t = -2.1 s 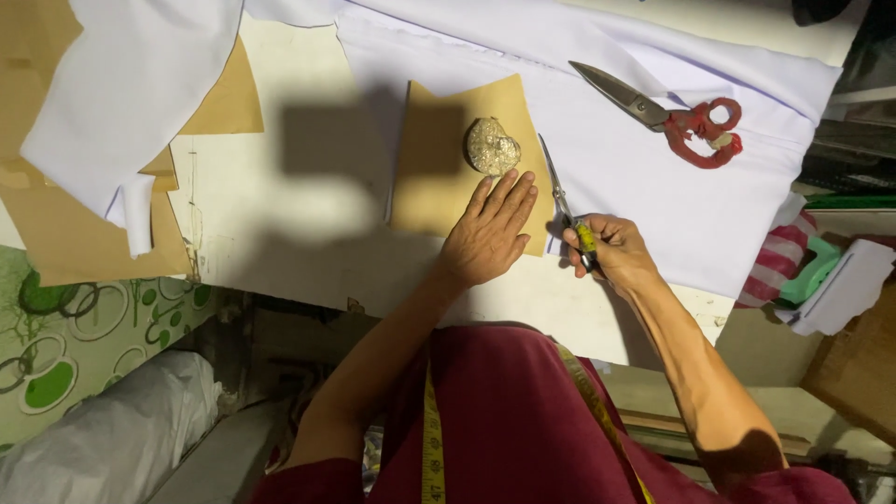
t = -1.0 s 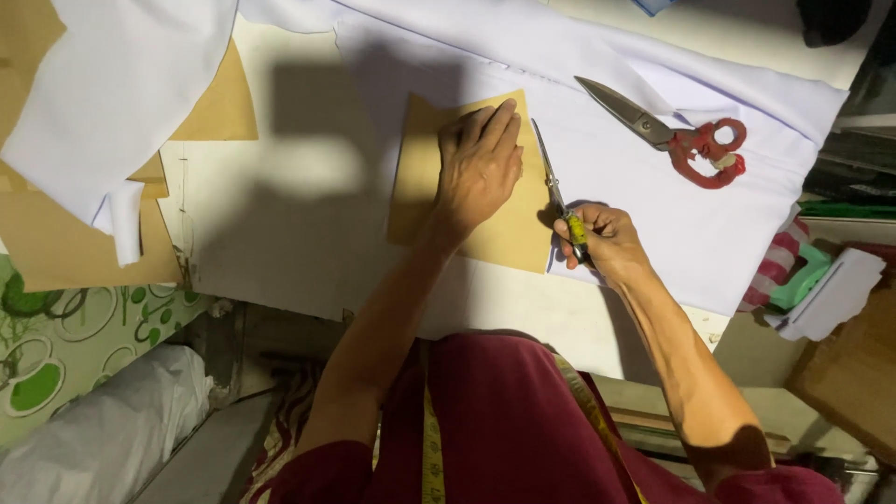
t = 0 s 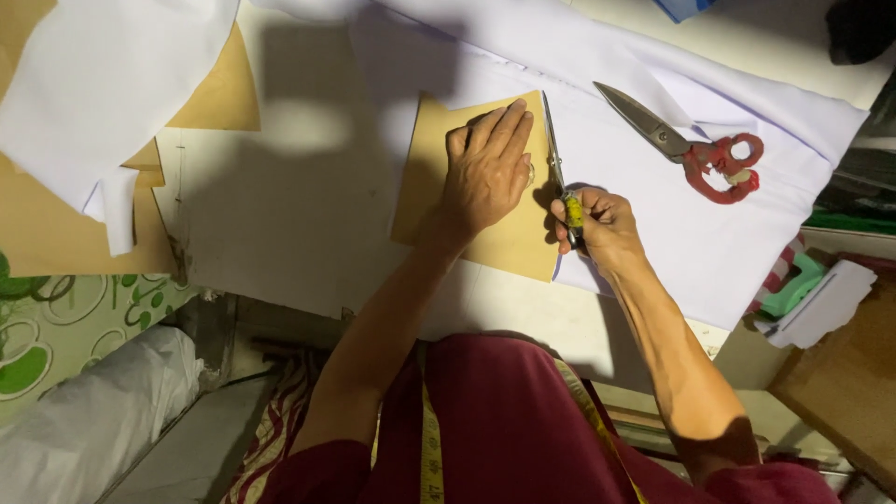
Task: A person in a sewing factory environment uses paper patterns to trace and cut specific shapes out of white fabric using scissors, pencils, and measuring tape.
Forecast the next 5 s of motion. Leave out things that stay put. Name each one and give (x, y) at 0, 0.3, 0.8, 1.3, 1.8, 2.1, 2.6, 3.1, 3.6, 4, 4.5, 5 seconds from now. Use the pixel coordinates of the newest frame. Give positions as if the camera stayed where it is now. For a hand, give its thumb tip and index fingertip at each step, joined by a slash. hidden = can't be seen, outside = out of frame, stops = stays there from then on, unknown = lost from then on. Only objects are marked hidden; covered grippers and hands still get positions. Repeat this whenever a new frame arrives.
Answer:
yellow-handled scissors: (560, 176) (557, 166) (589, 156) (634, 85) (627, 69) (627, 64) (602, 69) (596, 75) (605, 64) (583, 71) (558, 81) (547, 84)
left hand: (527, 156)/(532, 117) (528, 156)/(531, 116) (538, 166)/(529, 118) (533, 162)/(525, 121) (531, 166)/(522, 123) (532, 161)/(522, 120) (530, 161)/(517, 117) (452, 157)/(463, 128) (456, 164)/(458, 128) (457, 170)/(458, 132) (452, 163)/(452, 135) (457, 166)/(448, 126)
right hand: (550, 201)/(559, 217) (545, 189)/(554, 207) (597, 169)/(596, 182) (678, 82)/(654, 81) (669, 77)/(649, 68) (667, 79)/(651, 71) (650, 90)/(634, 85) (643, 89)/(619, 83) (646, 78)/(622, 66) (626, 81)/(604, 77) (600, 99)/(579, 90) (589, 103)/(564, 92)

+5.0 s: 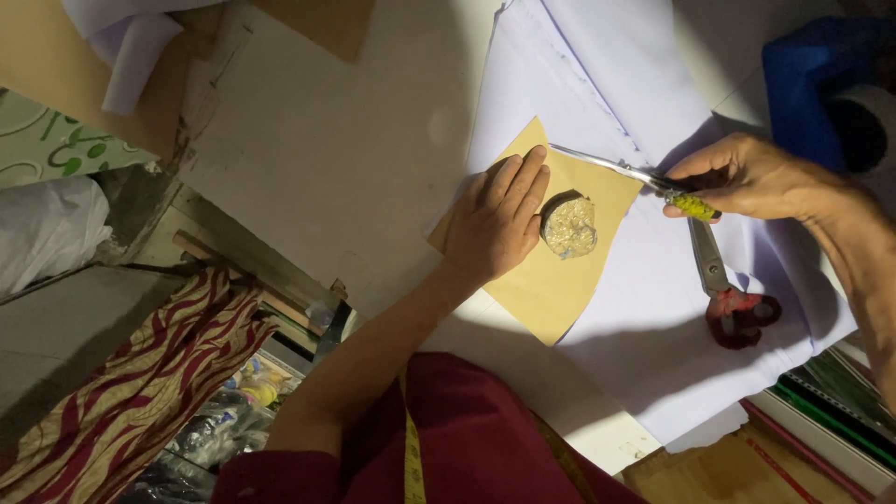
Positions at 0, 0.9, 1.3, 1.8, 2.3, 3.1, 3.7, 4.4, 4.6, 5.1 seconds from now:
yellow-handled scissors: (644, 176) (644, 180) (630, 187) (624, 200) (597, 210) (579, 193) (610, 228) (472, 408) (444, 397) (399, 339)
left hand: (526, 208)/(544, 171) (529, 210)/(545, 171) (535, 209)/(543, 168) (535, 213)/(538, 164) (533, 213)/(536, 163) (531, 210)/(536, 162) (531, 215)/(534, 168) (413, 213)/(411, 221) (421, 231)/(419, 235) (401, 248)/(406, 253)
right hand: (674, 217)/(653, 191) (673, 218)/(658, 199) (658, 225)/(641, 210) (646, 231)/(634, 223) (603, 241)/(600, 237) (575, 221)/(581, 238) (608, 263)/(603, 266) (463, 439)/(463, 439) (433, 425)/(435, 429) (381, 357)/(374, 362)

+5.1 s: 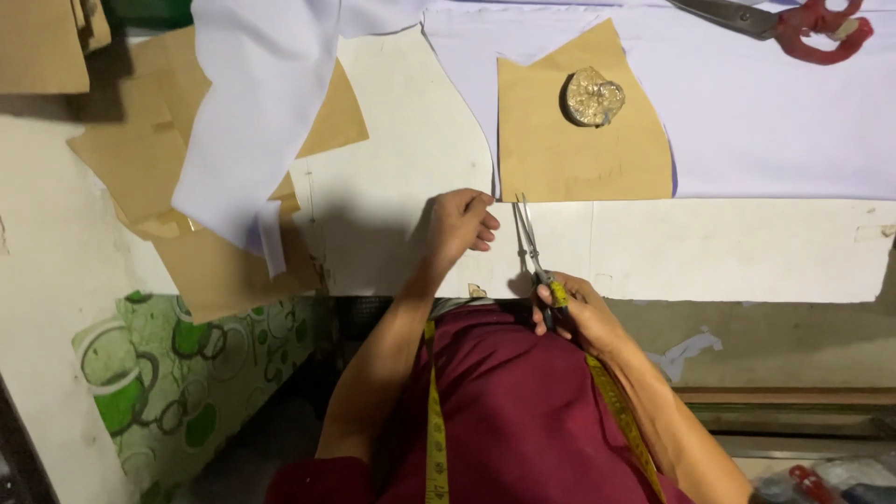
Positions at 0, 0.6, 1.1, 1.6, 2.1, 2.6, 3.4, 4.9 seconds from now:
yellow-handled scissors: (538, 266) (519, 268) (502, 251) (503, 245) (501, 231) (499, 229) (494, 216) (491, 192)
large white fabric sheet: (700, 91) (701, 97) (693, 104) (691, 101) (689, 102) (686, 95) stops
left hand: (483, 198)/(492, 205) (493, 191)/(496, 200) (491, 196)/(494, 201) (488, 197)/(492, 200) (487, 194)/(492, 198) (478, 137)/(479, 120) (482, 134)/(478, 103) (478, 186)/(482, 184)
right hand: (535, 285)/(537, 301) (514, 290)/(515, 308) (495, 277)/(501, 293) (490, 271)/(494, 284) (492, 256)/(496, 269) (488, 254)/(493, 268) (491, 244)/(494, 262) (483, 208)/(486, 234)

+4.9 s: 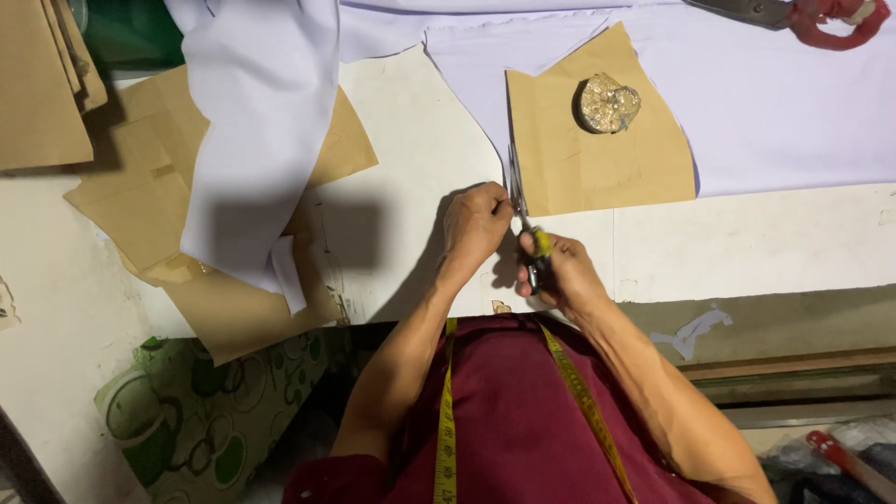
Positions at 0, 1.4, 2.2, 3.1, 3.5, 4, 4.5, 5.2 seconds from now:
yellow-handled scissors: (524, 214) (518, 185) (514, 146) (517, 156) (608, 217) (669, 214) stops
yellow measuring tape: (585, 399) (585, 399) (585, 399) (585, 399) (585, 399) (585, 399) (593, 344) (568, 288)
left hand: (503, 204)/(506, 201) (499, 204)/(506, 201) (497, 203)/(499, 208) (472, 155)/(481, 160) (395, 2)/outside (533, 213)/(542, 194) (606, 338)/(600, 352) (558, 301)/(565, 298)
right hand: (518, 232)/(521, 256) (509, 204)/(515, 224) (507, 160)/(511, 186) (504, 166)/(511, 187) (611, 256)/(620, 232) (631, 278)/(653, 281) (626, 371)/(621, 366) (582, 324)/(583, 289)

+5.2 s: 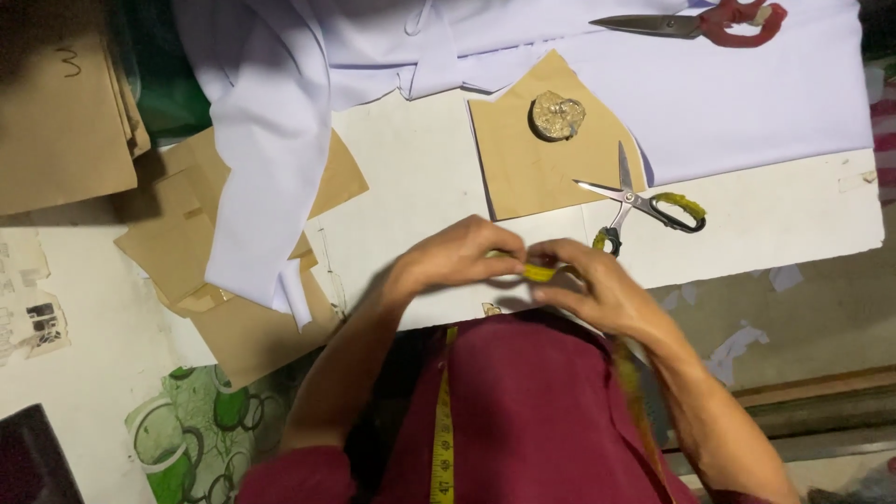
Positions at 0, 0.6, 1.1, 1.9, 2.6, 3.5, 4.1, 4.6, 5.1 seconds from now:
yellow measuring tape: (539, 272) (524, 191) (507, 185) stops
left hand: (513, 264)/(521, 263) (499, 140)/(498, 146) (489, 128)/(499, 124) (488, 119)/(484, 109) (495, 136)/(492, 120) stops
right hand: (541, 286)/(540, 257) (553, 234)/(549, 224) (523, 246)/(524, 230) (523, 246)/(516, 225) (527, 250)/(516, 228) (524, 252)/(513, 226) (522, 252)/(513, 227) (518, 249)/(512, 226) (515, 250)/(512, 226)

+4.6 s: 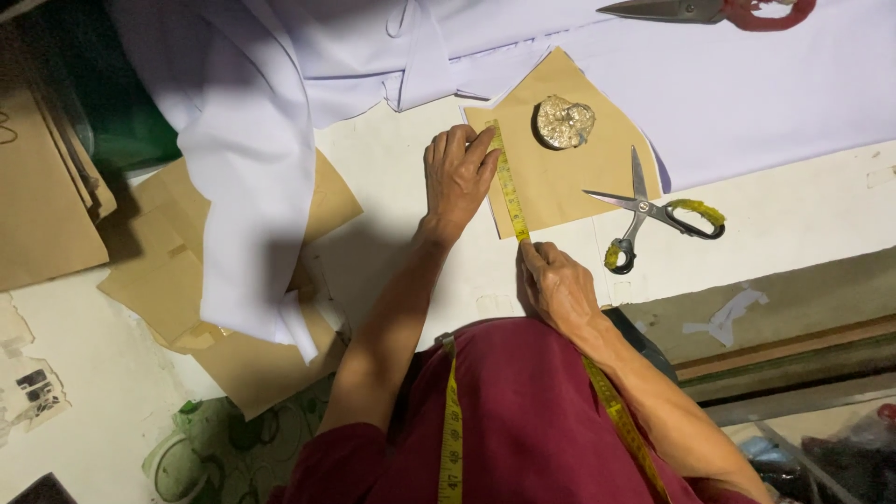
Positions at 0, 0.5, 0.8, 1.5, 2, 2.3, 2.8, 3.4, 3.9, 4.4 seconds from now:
yellow-handled scissors: (643, 207) (643, 207) (643, 207) (643, 207) (643, 207) (647, 208) (659, 280) (650, 262) stops
yellow measuring tape: (510, 189) (509, 191) (509, 189) (498, 271) (603, 345) stops
left hand: (498, 150)/(491, 133) (498, 150)/(492, 133) (496, 151)/(491, 133) (487, 140)/(481, 120) (575, 197)/(583, 179) (596, 222)/(604, 188) (594, 204)/(600, 194) (641, 197)/(657, 188) (638, 199)/(670, 192) (631, 198)/(671, 191)
right hand: (530, 269)/(523, 244) (527, 270)/(523, 244) (529, 270)/(524, 245) (571, 314)/(559, 301) (638, 261)/(676, 226) (645, 264)/(692, 220) (659, 326)/(683, 289) (655, 299)/(659, 271) (647, 293)/(656, 264) (650, 297)/(657, 264)

